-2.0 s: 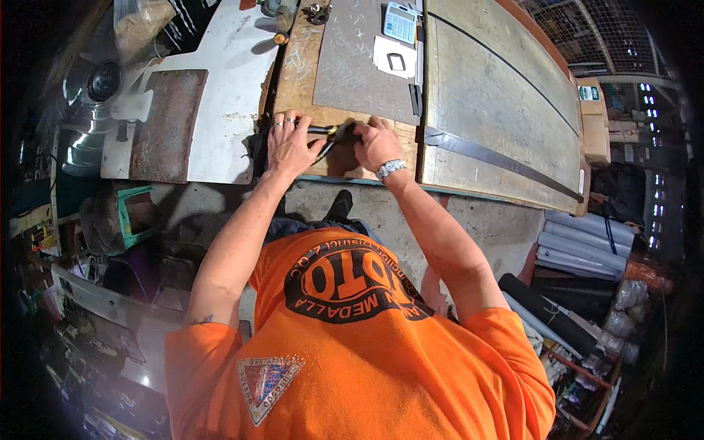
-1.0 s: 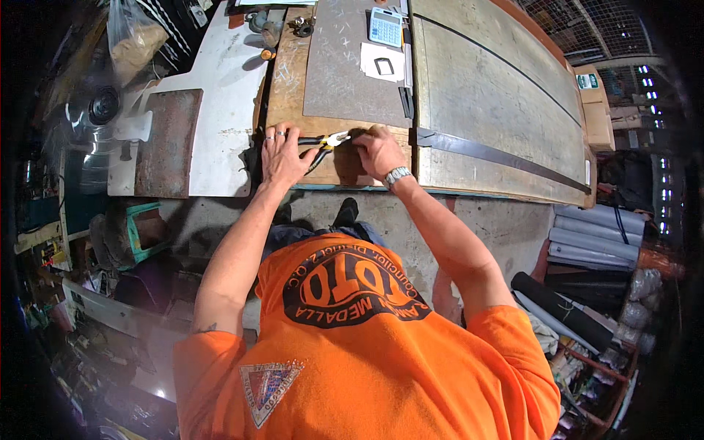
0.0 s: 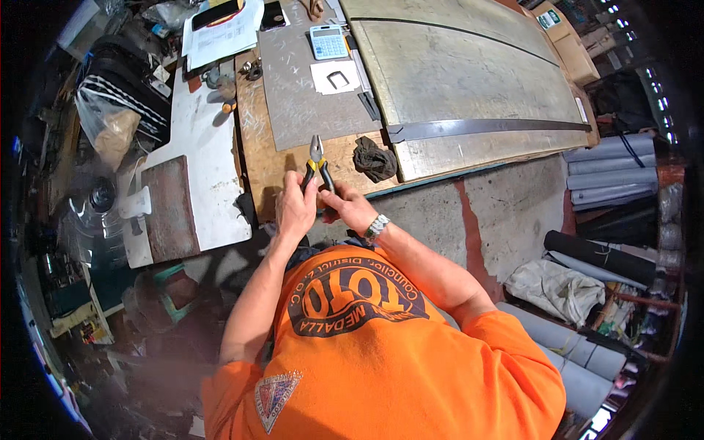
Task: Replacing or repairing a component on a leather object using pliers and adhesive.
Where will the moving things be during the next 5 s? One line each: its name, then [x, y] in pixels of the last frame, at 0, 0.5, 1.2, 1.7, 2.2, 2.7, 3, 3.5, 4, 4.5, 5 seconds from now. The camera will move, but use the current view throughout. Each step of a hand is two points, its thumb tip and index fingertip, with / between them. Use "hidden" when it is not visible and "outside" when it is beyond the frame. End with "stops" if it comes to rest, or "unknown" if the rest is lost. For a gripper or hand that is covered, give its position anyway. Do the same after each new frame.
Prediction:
pliers with black and yellow handles: [317, 165] [302, 141] [301, 135] [305, 133] [312, 134] [316, 137] [313, 141] [314, 140] [315, 137] [319, 135] [310, 135]
left hand: [313, 181]/[302, 182] [307, 168]/[294, 167] [308, 157]/[299, 154] [306, 158]/[300, 159] [305, 156]/[308, 171] [312, 159]/[310, 173] [309, 157]/[310, 165] [310, 158]/[314, 170] [309, 158]/[315, 169] [319, 157]/[319, 171] [309, 150]/[316, 159]
right hand: [322, 191]/[318, 194] [339, 165]/[333, 156] [316, 174]/[318, 163] [334, 163]/[333, 147] [341, 155]/[340, 142] [345, 154]/[349, 137] [323, 179]/[324, 165] [328, 179]/[328, 165] [345, 154]/[345, 136] [342, 160]/[346, 139] [328, 174]/[326, 157]

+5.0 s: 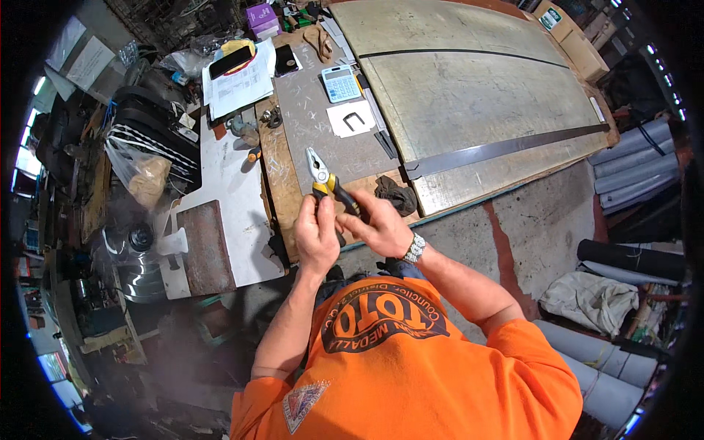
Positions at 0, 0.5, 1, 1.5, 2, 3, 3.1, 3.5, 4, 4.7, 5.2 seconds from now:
pliers with black and yellow handles: [326, 185] [321, 185] [331, 185] [329, 186] [331, 191] [331, 194] [328, 196] [344, 212] [342, 214] [340, 216] [343, 211]
dark crumpled rag: [396, 196] [396, 196] [396, 196] [396, 196] [396, 196] [396, 196] [396, 196] [396, 196] [381, 195] [338, 214] [350, 207]
left hand: [325, 200]/[333, 207] [323, 202]/[325, 214] [335, 206]/[333, 216] [335, 205]/[334, 216] [333, 209]/[331, 221] [336, 214]/[329, 223] [336, 214]/[328, 223] [336, 226]/[327, 230] [333, 218]/[324, 210] stops
right hand: [345, 220]/[343, 203] [349, 218]/[345, 197] [366, 191]/[368, 174] [358, 209]/[361, 196] [348, 233]/[349, 220] [361, 202]/[364, 185] [352, 229]/[349, 213] [365, 241]/[369, 233] [390, 202]/[388, 186] [350, 212]/[346, 206] [357, 210]/[355, 205]

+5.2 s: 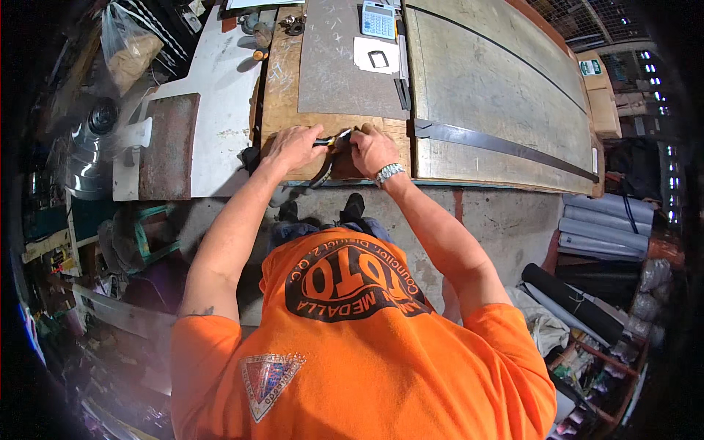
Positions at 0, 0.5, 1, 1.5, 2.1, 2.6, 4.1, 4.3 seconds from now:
pliers with black and yellow handles: [332, 143] [326, 138] [334, 116] [348, 101] [359, 109] [340, 116] [329, 138] [332, 140]
dark crumpled rag: [352, 139] [382, 138] [402, 146] [402, 146] [402, 146] [402, 146] [346, 136] [351, 135]
left hand: [321, 149]/[317, 132] [318, 147]/[306, 140] [336, 132]/[338, 141] [339, 114]/[338, 129] [353, 125]/[365, 142] [332, 128]/[326, 147] [327, 149]/[316, 147] [327, 149]/[316, 148]
right hand: [350, 146]/[349, 141] [378, 142]/[388, 120] [357, 144]/[357, 147] [368, 130]/[369, 120] [370, 137]/[340, 147] [370, 148]/[356, 150] [351, 128]/[351, 120] [350, 143]/[351, 136]

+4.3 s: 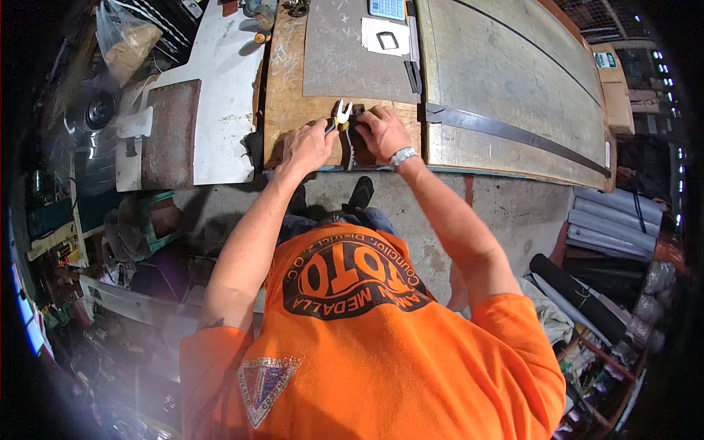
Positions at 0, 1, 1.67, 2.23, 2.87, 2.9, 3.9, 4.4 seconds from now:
pliers with black and yellow handles: [340, 123] [340, 103] [341, 99] [338, 100] [336, 100] stops
dark crumpled rag: [360, 119] [405, 129] stops
left hand: [335, 133]/[323, 132] [338, 120]/[330, 135] [329, 116]/[319, 131] [326, 116]/[318, 129] [328, 113]/[323, 132] [329, 112]/[325, 131] [326, 116]/[327, 132] [327, 119]/[331, 134]
right hand: [360, 127]/[360, 120] [341, 135]/[342, 133] [344, 135]/[348, 139] [349, 136]/[352, 134] [340, 130]/[345, 127] [335, 132]/[341, 130] [351, 146]/[354, 125] [357, 140]/[358, 130]

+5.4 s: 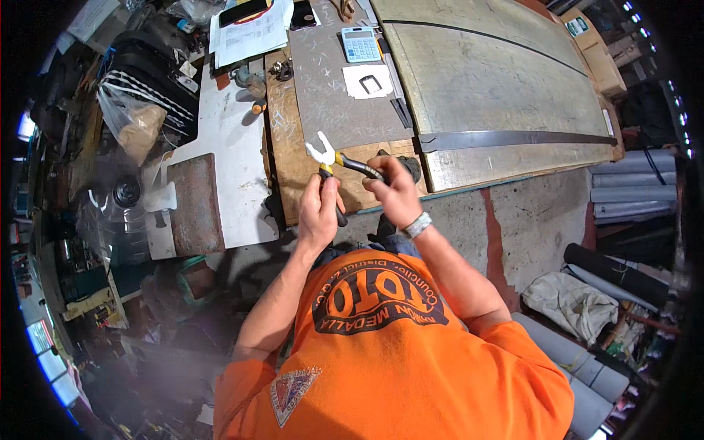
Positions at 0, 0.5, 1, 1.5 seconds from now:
pliers with black and yellow handles: [330, 162] [337, 165] stops
dark crumpled rag: [405, 167] [405, 167] [405, 167] [388, 162]
right hand: [367, 183]/[368, 171] [362, 190]/[364, 180] [344, 208]/[349, 205] [384, 174]/[386, 154]

